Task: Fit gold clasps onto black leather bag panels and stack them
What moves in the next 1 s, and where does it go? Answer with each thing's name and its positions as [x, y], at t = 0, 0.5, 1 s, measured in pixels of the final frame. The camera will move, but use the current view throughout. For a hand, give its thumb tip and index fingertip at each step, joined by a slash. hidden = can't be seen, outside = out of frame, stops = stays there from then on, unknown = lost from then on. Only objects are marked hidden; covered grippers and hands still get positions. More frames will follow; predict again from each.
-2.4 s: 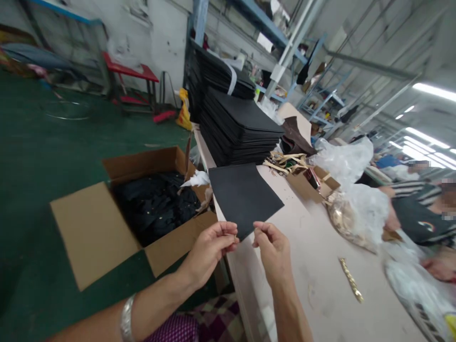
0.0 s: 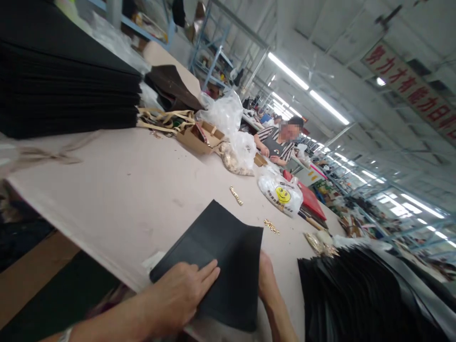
black leather panel: [216, 261] [219, 260] [216, 251]
left hand: [187, 299]/[220, 270] [194, 326]/[216, 278] [199, 321]/[216, 278]
right hand: [245, 250]/[244, 247] [281, 234]/[280, 235] [280, 232]/[278, 234]

